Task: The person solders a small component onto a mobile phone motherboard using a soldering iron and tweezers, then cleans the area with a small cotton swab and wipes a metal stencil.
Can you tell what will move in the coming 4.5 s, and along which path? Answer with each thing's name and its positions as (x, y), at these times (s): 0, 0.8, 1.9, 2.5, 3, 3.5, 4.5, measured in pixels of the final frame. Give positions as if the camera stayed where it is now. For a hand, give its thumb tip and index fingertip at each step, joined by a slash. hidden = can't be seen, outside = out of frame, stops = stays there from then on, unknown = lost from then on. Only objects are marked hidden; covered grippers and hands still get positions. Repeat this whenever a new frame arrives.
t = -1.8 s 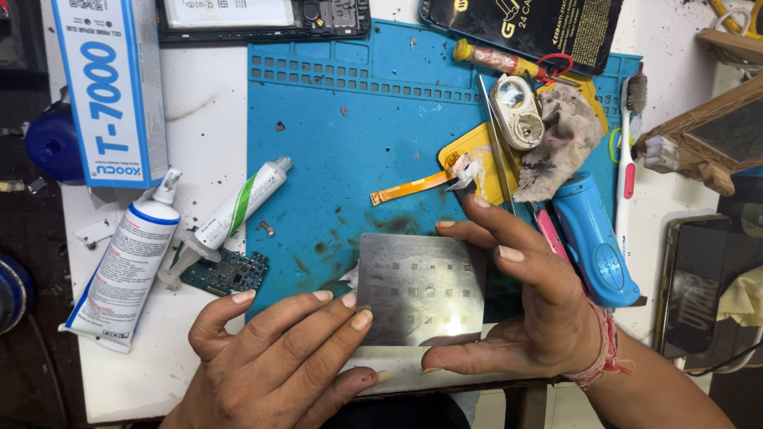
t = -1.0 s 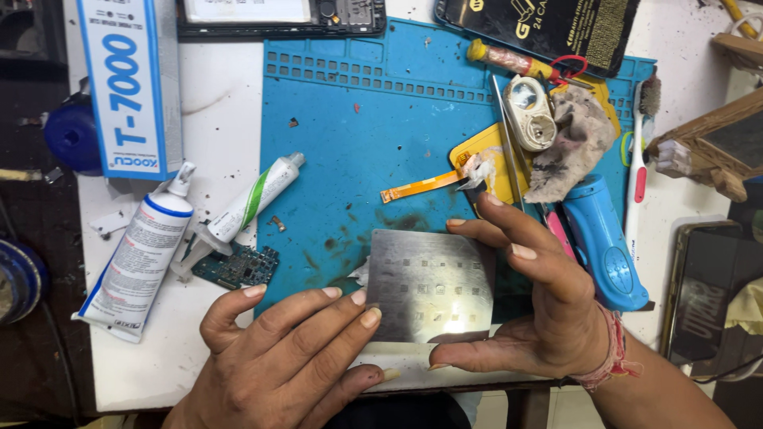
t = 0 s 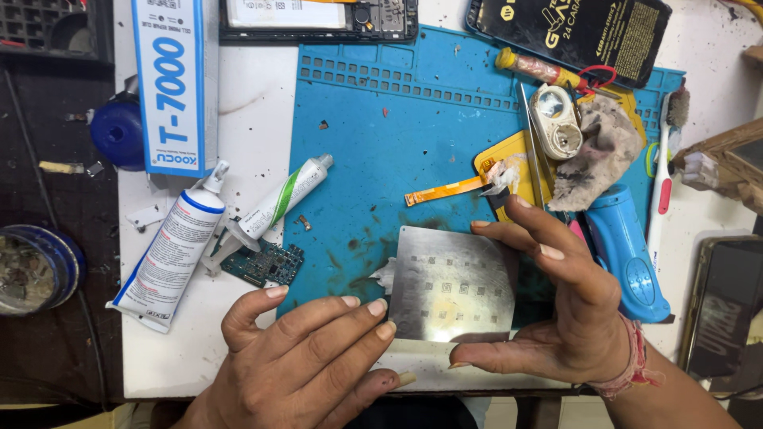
square metal stencil: (453, 285) (452, 283) (453, 280) (451, 282) (442, 366) (441, 416) (397, 342)
left hand: (395, 373)/(386, 328) (392, 376)/(384, 332) (390, 373)/(382, 328) (388, 375)/(379, 330) (364, 390)/(386, 374) outside (379, 345)/(355, 301)

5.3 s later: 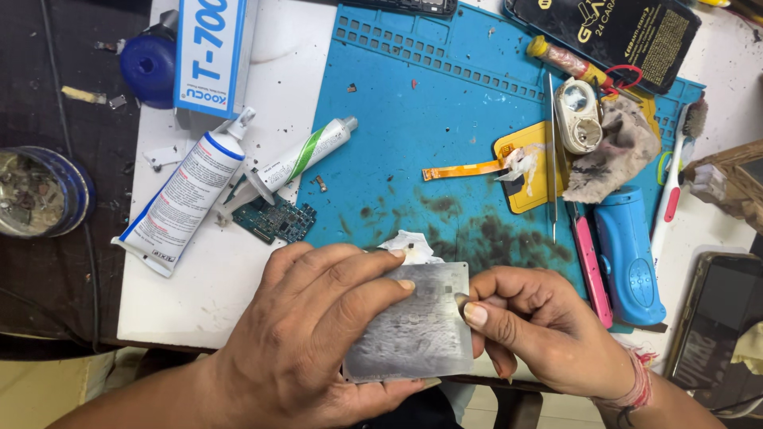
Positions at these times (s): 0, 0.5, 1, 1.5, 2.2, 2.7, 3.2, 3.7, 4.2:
square metal stencil: (407, 322) (409, 326) (471, 369) (446, 376) (454, 317) stops
left hand: (419, 386)/(399, 281) (430, 392)/(388, 256) (485, 420)/(441, 295) (455, 403)/(416, 310) (414, 390)/(401, 292) (414, 387)/(397, 291) stops
right hand: (474, 309)/(465, 325) (474, 309)/(462, 319) outside/(491, 347) (452, 418)/(455, 347) (441, 368)/(454, 298) (439, 375)/(458, 298) (437, 376)/(459, 299) (437, 376)/(461, 302) (437, 376)/(480, 293)

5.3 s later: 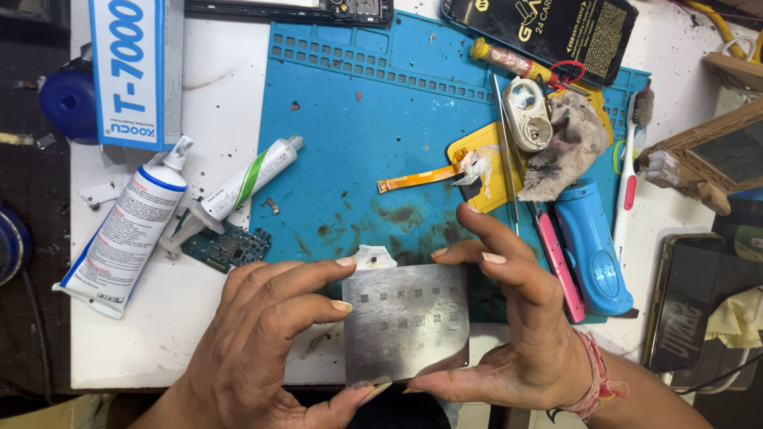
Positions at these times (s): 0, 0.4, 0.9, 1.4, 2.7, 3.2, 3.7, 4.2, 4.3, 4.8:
square metal stencil: (405, 323) (408, 322) (405, 318) (404, 312) (408, 304) (407, 305) (405, 309) (451, 281) (451, 274) (474, 245)
left hand: (370, 386)/(334, 303) (371, 382)/(334, 303) (370, 380)/(337, 305) (367, 380)/(339, 300) (369, 367)/(341, 292) (372, 373)/(342, 297) (371, 377)/(347, 306) (383, 373)/(346, 307) (382, 367)/(348, 301) (372, 346)/(344, 284)
right hand: (423, 389)/(486, 260) (422, 387)/(483, 261) (419, 380)/(478, 262) (421, 376)/(465, 257) (420, 369)/(472, 253) (422, 372)/(466, 254) (416, 366)/(428, 271) (449, 334)/(462, 256) (448, 321)/(471, 245) (464, 294)/(496, 226)

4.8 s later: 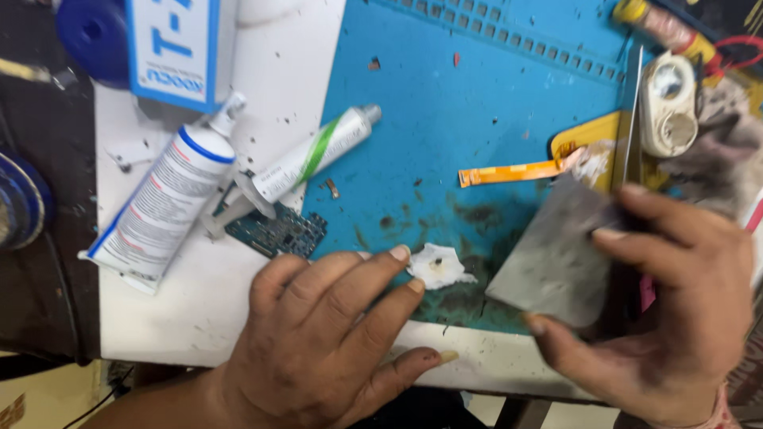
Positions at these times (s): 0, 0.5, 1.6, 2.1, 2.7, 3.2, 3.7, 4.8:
square metal stencil: (564, 256) (650, 231) hidden outside outside outside (704, 318) (677, 338)
white magnifying loupe: (669, 105) (669, 105) (669, 105) (669, 105) (586, 285) (326, 286) (410, 316) (420, 310)
left hand: (431, 356)/(409, 282) (459, 358)/(426, 270) (187, 343)/(96, 355) (559, 384)/(578, 377) (503, 307)/(541, 287) (348, 319)/(305, 263) (415, 337)/(412, 295) (427, 343)/(419, 296)
right hand: (537, 308)/(603, 240) (582, 296)/(676, 227) (733, 300)/(759, 246) outside outside outside outside/(718, 284) outside/(667, 250)

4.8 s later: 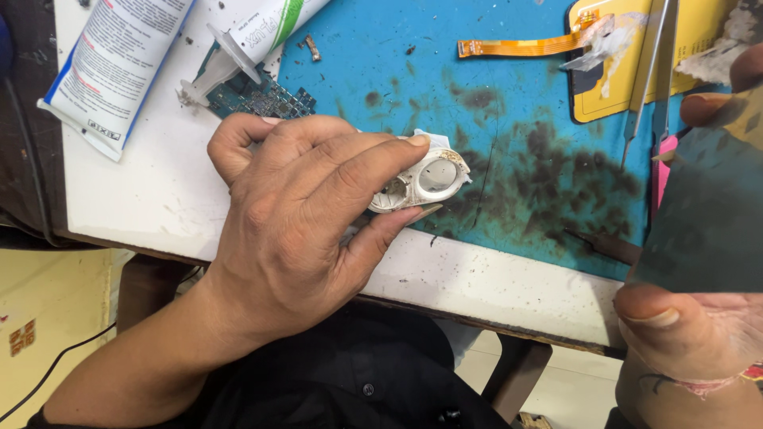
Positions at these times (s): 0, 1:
square metal stencil: (709, 203) (455, 201)
white magnifying loupe: (417, 181) (311, 105)
left hand: (423, 214)/(416, 146) (405, 267)/(402, 191)
right hand: (629, 313)/(705, 119) (463, 261)/(470, 176)

